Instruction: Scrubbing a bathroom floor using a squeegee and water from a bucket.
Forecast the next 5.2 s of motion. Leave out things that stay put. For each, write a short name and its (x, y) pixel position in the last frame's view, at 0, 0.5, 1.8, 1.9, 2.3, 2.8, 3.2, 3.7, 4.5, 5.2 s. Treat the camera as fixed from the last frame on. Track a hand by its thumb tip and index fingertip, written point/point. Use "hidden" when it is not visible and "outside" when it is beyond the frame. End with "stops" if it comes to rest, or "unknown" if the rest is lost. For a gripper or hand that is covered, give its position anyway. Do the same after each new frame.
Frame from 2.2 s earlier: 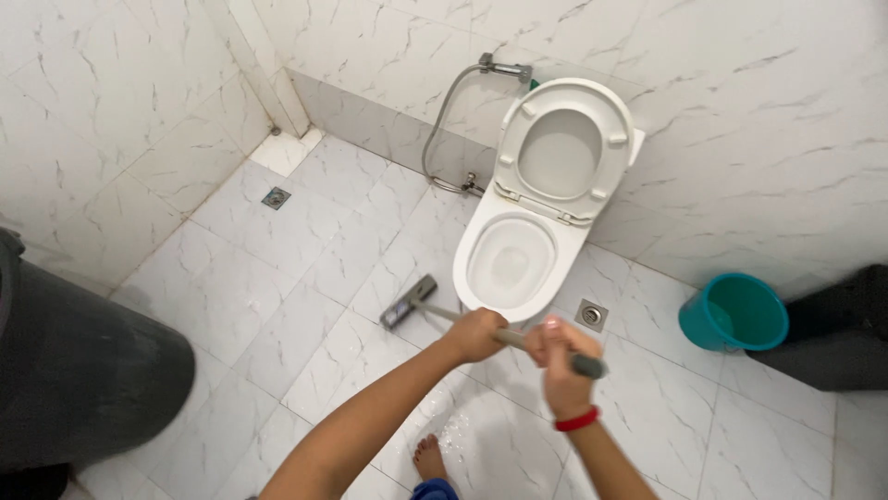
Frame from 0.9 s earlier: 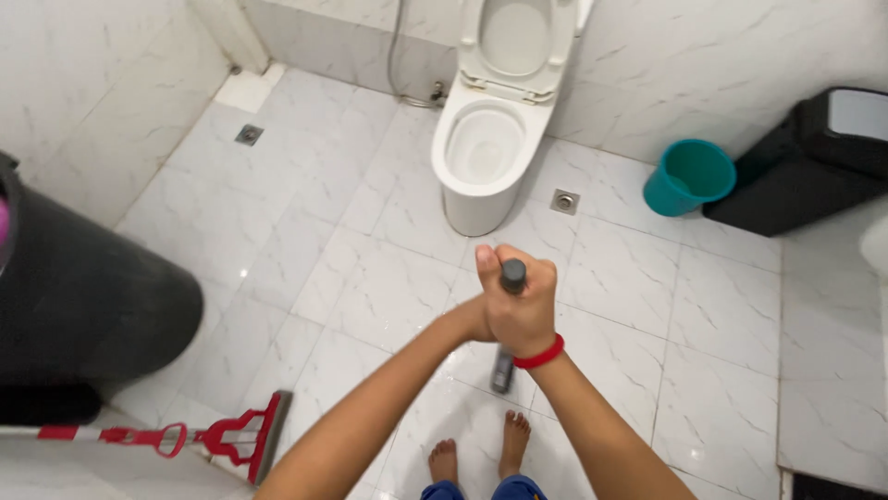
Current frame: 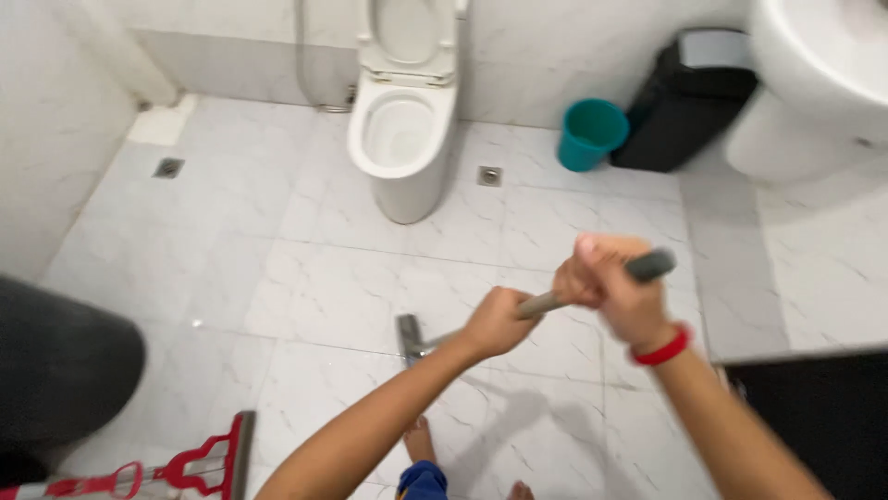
gray long-handled floor squeegee: (524, 310) (794, 452) (235, 302) (245, 311) (365, 428) outside (624, 492) (199, 274) (174, 370) (155, 335)
left hand: (537, 316)/(527, 324) (806, 486)/(816, 475) (283, 299)/(272, 310) (293, 302)/(292, 317) (383, 410)/(399, 418) (643, 497)/(655, 497) (589, 490)/(600, 482) (220, 280)/(219, 282) (195, 369)/(209, 373) (191, 336)/(202, 345)
right hand: (581, 244)/(593, 292) (808, 429)/(834, 468) (199, 211)/(240, 246) (173, 197)/(229, 223) (213, 403)/(269, 370) outside (607, 499)/(601, 466) (38, 220)/(99, 207) (60, 307)/(102, 299) (67, 254)/(107, 254)

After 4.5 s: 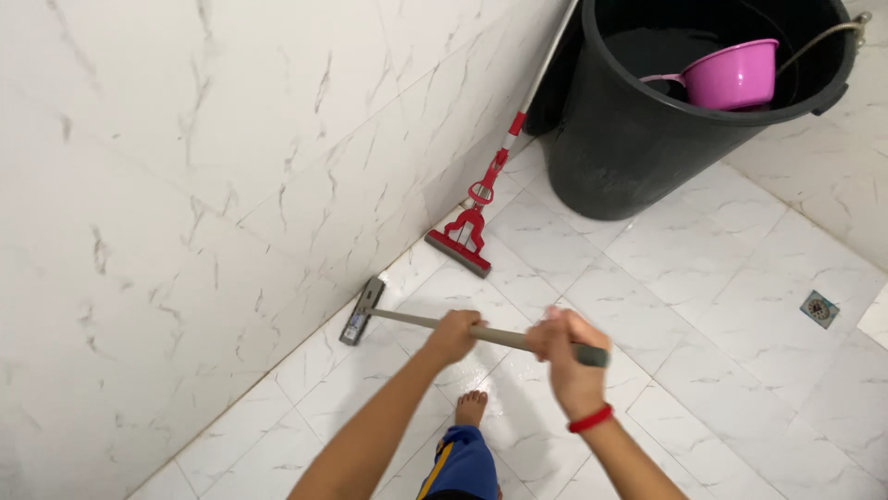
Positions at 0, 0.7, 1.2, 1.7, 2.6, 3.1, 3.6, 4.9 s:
gray long-handled floor squeegee: (475, 332) (531, 318) (624, 354) (691, 382) (720, 408) outside (802, 287) (744, 237)
left hand: (490, 321)/(480, 329) (536, 320)/(522, 323) (604, 352)/(593, 356) (654, 382)/(650, 378) (676, 395)/(677, 399) (838, 371)/(828, 373) (753, 309)/(748, 311) (728, 258)/(710, 259)
right hand: (560, 310)/(551, 343) (636, 322)/(619, 354) (785, 370)/(757, 404) (875, 405)/(842, 427) outside/(871, 428) outside outside outside/(850, 278)

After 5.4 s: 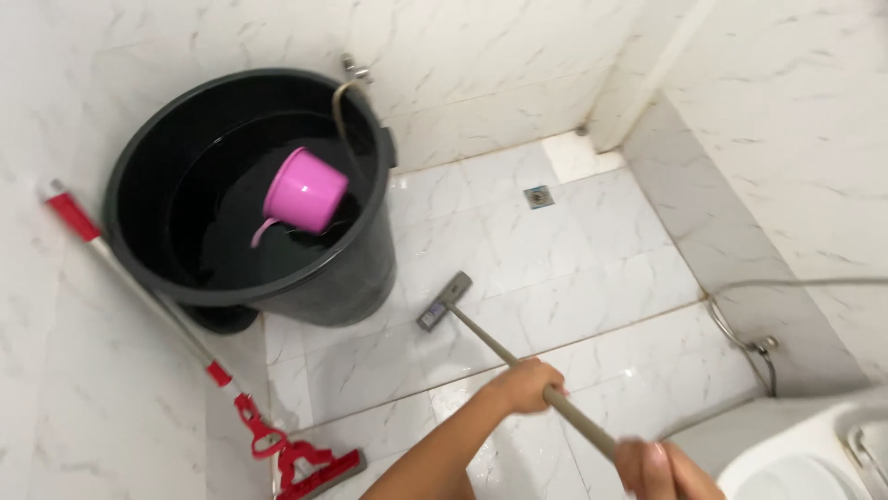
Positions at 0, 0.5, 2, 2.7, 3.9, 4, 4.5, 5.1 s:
gray long-handled floor squeegee: (548, 393) (556, 456) outside outside outside outside outside outside
left hand: (558, 397)/(553, 399) (562, 453)/(558, 450) outside outside outside outside outside outside
right hand: (628, 461)/(623, 495) outside outside outside outside outside outside outside

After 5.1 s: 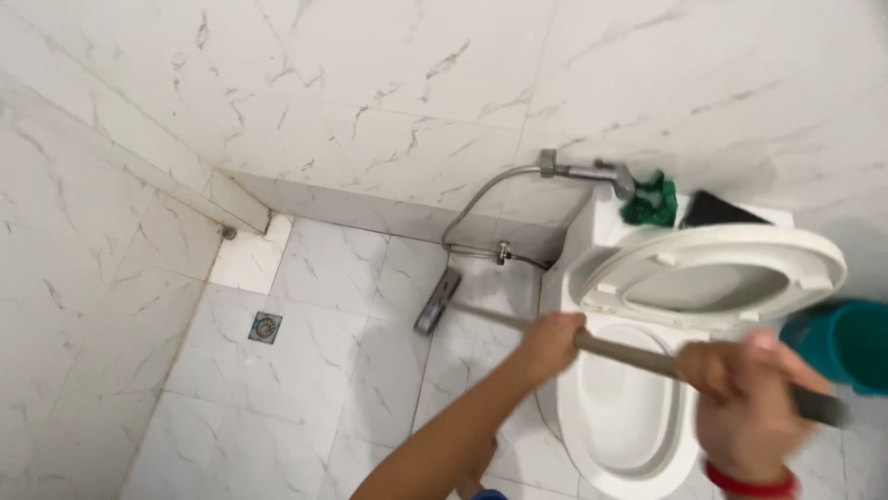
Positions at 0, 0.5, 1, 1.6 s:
gray long-handled floor squeegee: (586, 342) (490, 372) (445, 354) (366, 282)
left hand: (579, 336)/(578, 341) (506, 357)/(496, 367) (459, 335)/(451, 343) (387, 281)/(380, 289)
right hand: (751, 331)/(724, 387) (579, 357)/(577, 408) (502, 324)/(508, 369) (407, 237)/(418, 272)

